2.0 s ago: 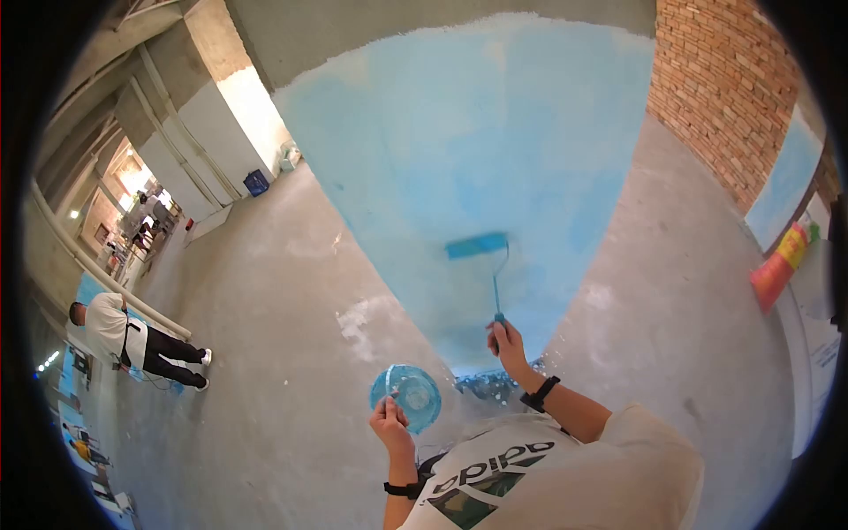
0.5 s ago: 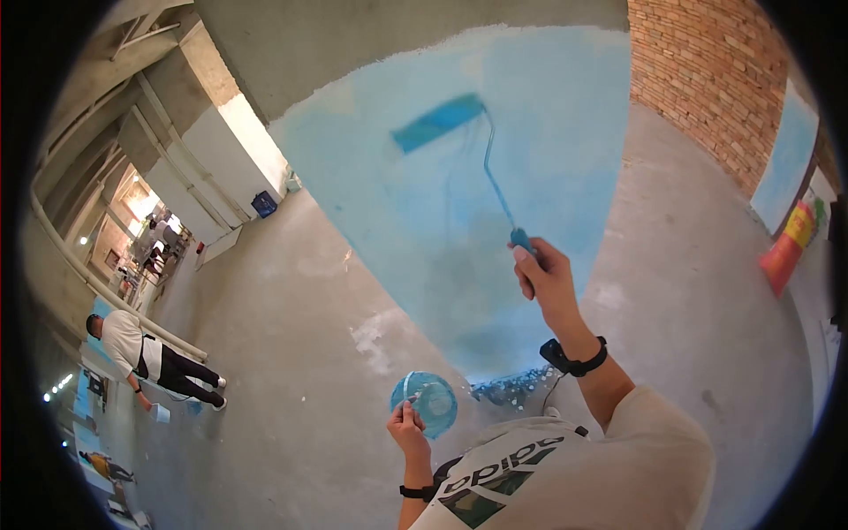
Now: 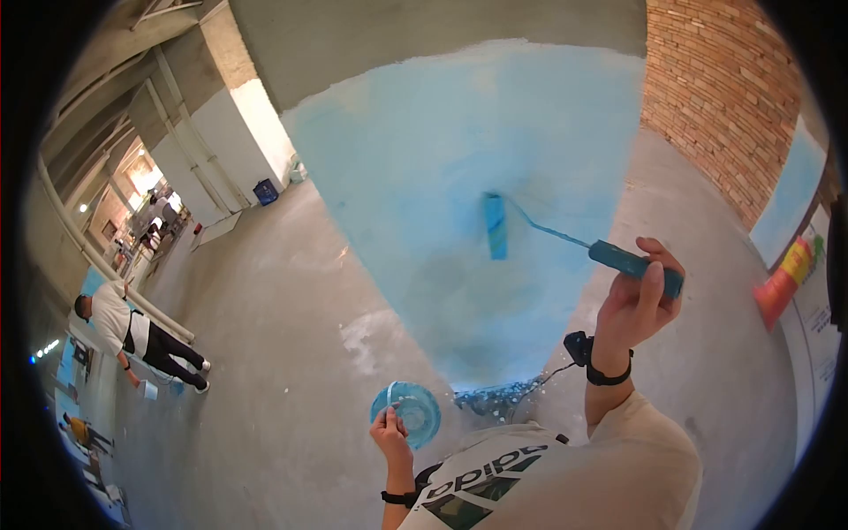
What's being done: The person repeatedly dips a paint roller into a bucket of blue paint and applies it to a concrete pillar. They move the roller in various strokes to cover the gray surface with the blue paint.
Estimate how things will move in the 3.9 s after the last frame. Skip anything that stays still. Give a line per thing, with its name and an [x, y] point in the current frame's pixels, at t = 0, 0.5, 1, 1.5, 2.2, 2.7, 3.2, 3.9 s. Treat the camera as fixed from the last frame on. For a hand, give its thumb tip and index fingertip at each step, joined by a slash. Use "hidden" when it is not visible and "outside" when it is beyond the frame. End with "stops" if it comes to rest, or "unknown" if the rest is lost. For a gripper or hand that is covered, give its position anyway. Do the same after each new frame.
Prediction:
blue paint roller: [496, 227] [463, 152] [327, 213] [402, 196] [532, 180] [540, 185] [432, 187] [449, 153]
small bucket of blue paint: [407, 415] [405, 417] [385, 430] [390, 437] [411, 428] [387, 450] [385, 448] [393, 424]
left hand: [389, 410]/[399, 409] [386, 413]/[394, 412] [374, 426]/[382, 423] [382, 425]/[391, 423] [401, 422]/[411, 420] [381, 438]/[390, 435] [375, 445]/[385, 443] [376, 419]/[386, 418]
right hand: [658, 270]/[653, 259] [655, 274]/[656, 257] [487, 287]/[505, 268] [598, 286]/[608, 259] [638, 286]/[638, 277] [646, 276]/[651, 258] [594, 269]/[580, 270] [588, 247]/[583, 253]

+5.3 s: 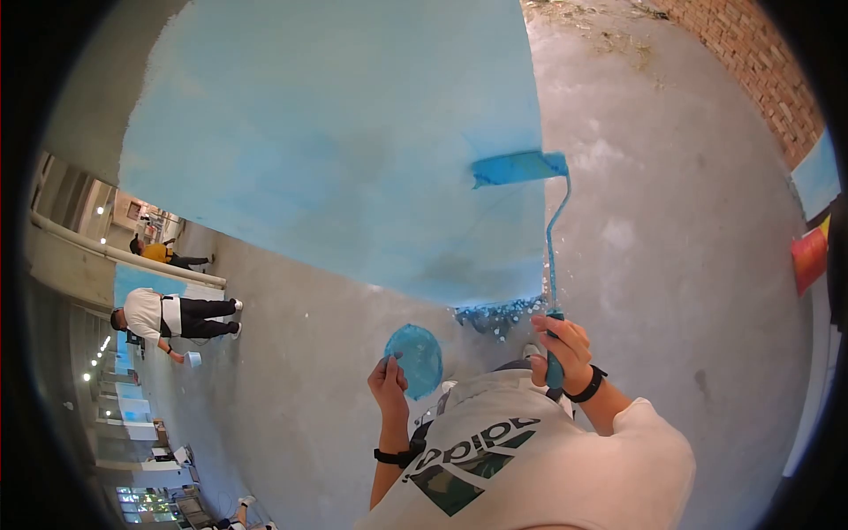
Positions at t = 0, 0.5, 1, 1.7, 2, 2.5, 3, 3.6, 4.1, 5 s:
blue paint roller: [518, 168] [510, 153] [492, 79] [510, 206] [509, 170] [524, 83] [518, 200] [497, 175] [489, 165] [471, 164]
small bucket of blue paint: [413, 362] [427, 351] [427, 348] [432, 350] [429, 348] [430, 351] [426, 355] [437, 354] [431, 357] [424, 366]
left hand: [392, 357]/[401, 356] [408, 351]/[418, 349] [412, 349]/[422, 346] [414, 350]/[424, 348] [413, 345]/[424, 343] [414, 346]/[424, 343] [415, 351]/[425, 348] [419, 347]/[430, 346] [411, 348]/[422, 346] [403, 361]/[413, 359]
right hand: [536, 351]/[544, 340] [538, 325]/[539, 319] [524, 287]/[522, 289] [512, 336]/[517, 328] [502, 311]/[509, 305] [500, 283]/[511, 283] [522, 336]/[525, 334] [511, 307]/[507, 305] [503, 319]/[500, 316] [510, 318]/[503, 316]

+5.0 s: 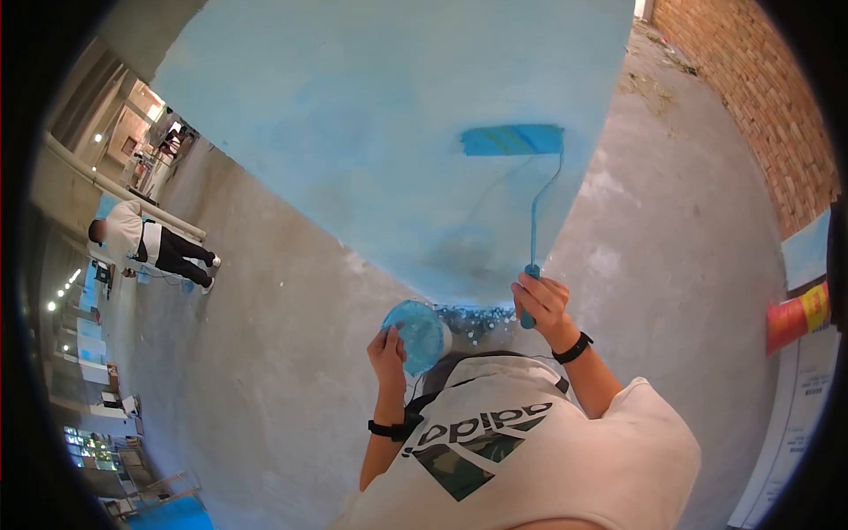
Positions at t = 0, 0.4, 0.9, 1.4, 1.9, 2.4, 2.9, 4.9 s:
blue paint roller: [511, 140] [510, 158] [495, 141] [496, 179] [437, 118] outside outside [591, 121]
small bucket of blue paint: [415, 337] [400, 338] [416, 323] [419, 334] [414, 322] [399, 326] [403, 330] [414, 326]
left hand: [394, 327]/[404, 328] [385, 331]/[396, 331] [397, 320]/[407, 320] [399, 329]/[410, 329] [393, 320]/[403, 320] [380, 319]/[391, 319] [373, 320]/[385, 320] [393, 317]/[404, 318]
right hand: [518, 294]/[515, 288] [512, 302]/[509, 296] [512, 289]/[507, 284] [512, 300]/[506, 298] [477, 270]/[468, 264] [425, 234]/[442, 212] [372, 248]/[339, 259] [747, 327]/[759, 294]

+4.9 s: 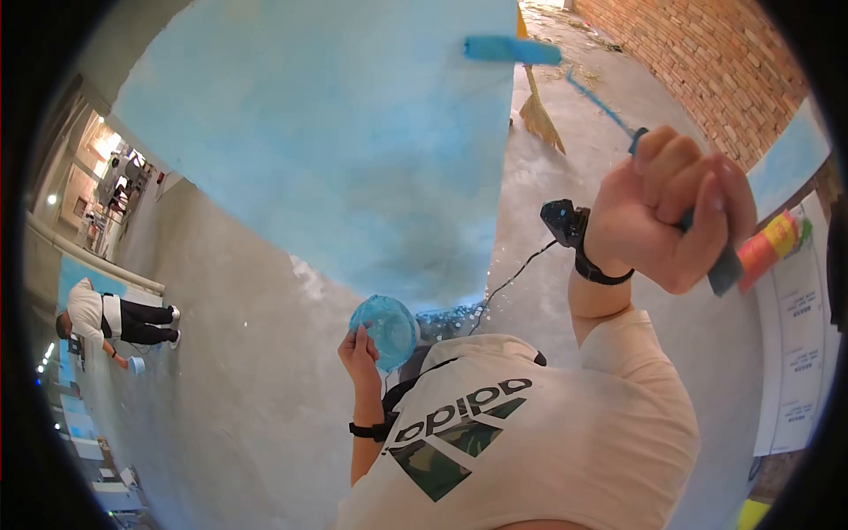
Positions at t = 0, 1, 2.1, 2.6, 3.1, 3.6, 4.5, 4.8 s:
blue paint roller: [511, 50] [477, 235] [454, 217] [440, 205] [411, 119] [413, 266] [373, 271] [408, 303]
small bucket of blue paint: [384, 331] [391, 329] [380, 338] [385, 340] [381, 344] [371, 361] [341, 373] [320, 401]
left hand: [361, 326]/[373, 326] [371, 321]/[382, 322] [370, 331]/[381, 331] [368, 331]/[378, 330] [366, 338]/[377, 335] [359, 359]/[369, 356] [325, 370]/[335, 367] [306, 394]/[315, 391]
right hand: [708, 187]/[703, 144] [499, 184]/[493, 182] [473, 150]/[466, 150] [473, 136]/[467, 134] [558, 31]/[570, 16] [409, 208]/[404, 209] [395, 267]/[391, 269] [395, 297]/[395, 290]

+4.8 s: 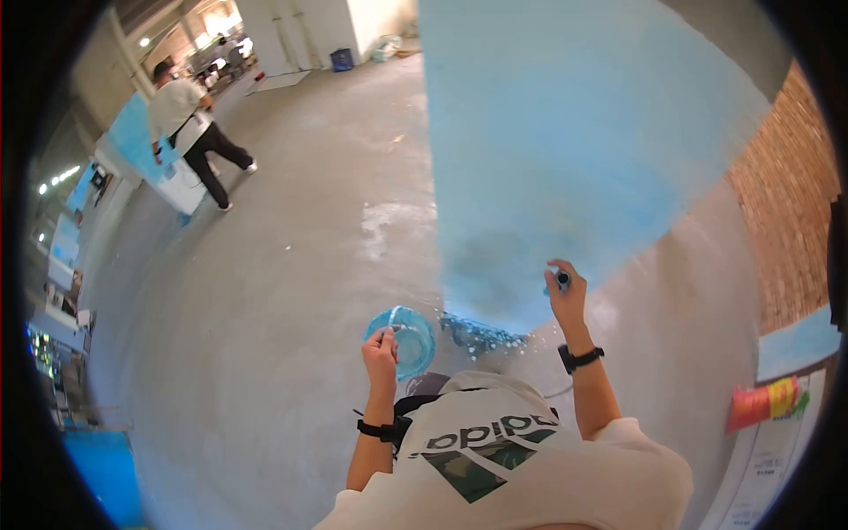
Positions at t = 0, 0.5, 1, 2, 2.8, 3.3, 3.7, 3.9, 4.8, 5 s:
blue paint roller: [556, 282] [465, 317] [514, 294] [607, 157] [543, 249] [503, 249] [512, 220] [531, 163] [519, 242] [510, 245]
small bucket of blue paint: [400, 343] [363, 357] [346, 364] [342, 350] [341, 344] [354, 344] [341, 347] [346, 347] [342, 343] [335, 340]
left hand: [390, 329]/[399, 331] [354, 351]/[364, 353] [336, 351]/[345, 353] [323, 331]/[334, 333] [327, 330]/[336, 331] [330, 329]/[340, 329] [325, 332]/[335, 332] [324, 332]/[334, 332] [312, 326]/[322, 326] [308, 326]/[318, 325]
right hand: [548, 272]/[550, 266] [518, 328]/[520, 325] [494, 380]/[495, 376] [573, 242]/[544, 260] [521, 322]/[520, 332] [510, 314]/[503, 323] [500, 290]/[490, 297] [514, 252]/[501, 256] [514, 305]/[505, 317] [501, 306]/[500, 323]

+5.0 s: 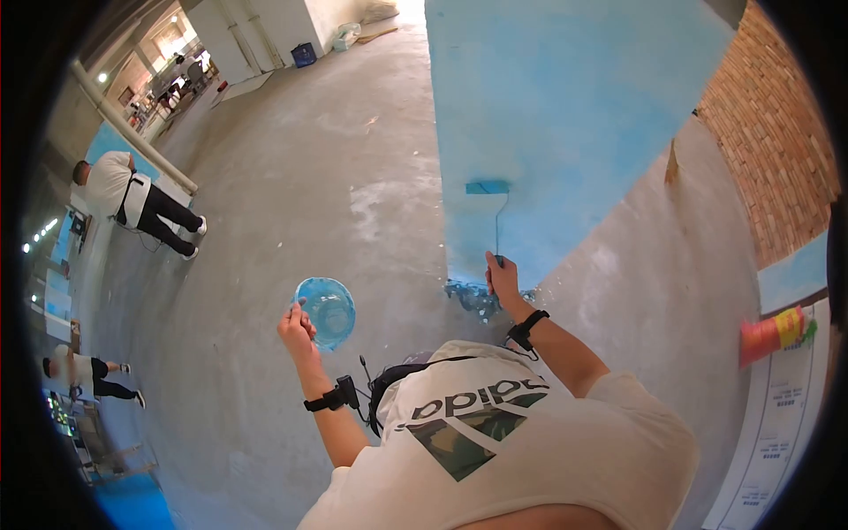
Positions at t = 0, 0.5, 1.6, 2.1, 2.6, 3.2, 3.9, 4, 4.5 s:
blue paint roller: [486, 188] [466, 174] [502, 108] [503, 207] [530, 209] [531, 159] [528, 104] [530, 90] [499, 207]
small bucket of blue paint: [323, 313] [319, 321] [320, 317] [331, 320] [334, 323] [331, 352] [335, 343] [336, 341] [329, 351]
left hand: [294, 302]/[304, 300] [286, 312]/[295, 310] [295, 307]/[304, 304] [300, 308]/[310, 304] [306, 313]/[316, 311] [310, 347]/[319, 344] unknown
right hand: [488, 252]/[490, 269] [452, 230]/[452, 246] [498, 195]/[493, 210] [501, 269]/[500, 284] [521, 269]/[519, 285] [521, 234]/[520, 250] [520, 191]/[517, 209] [518, 180]/[514, 198] [498, 248]/[498, 262]

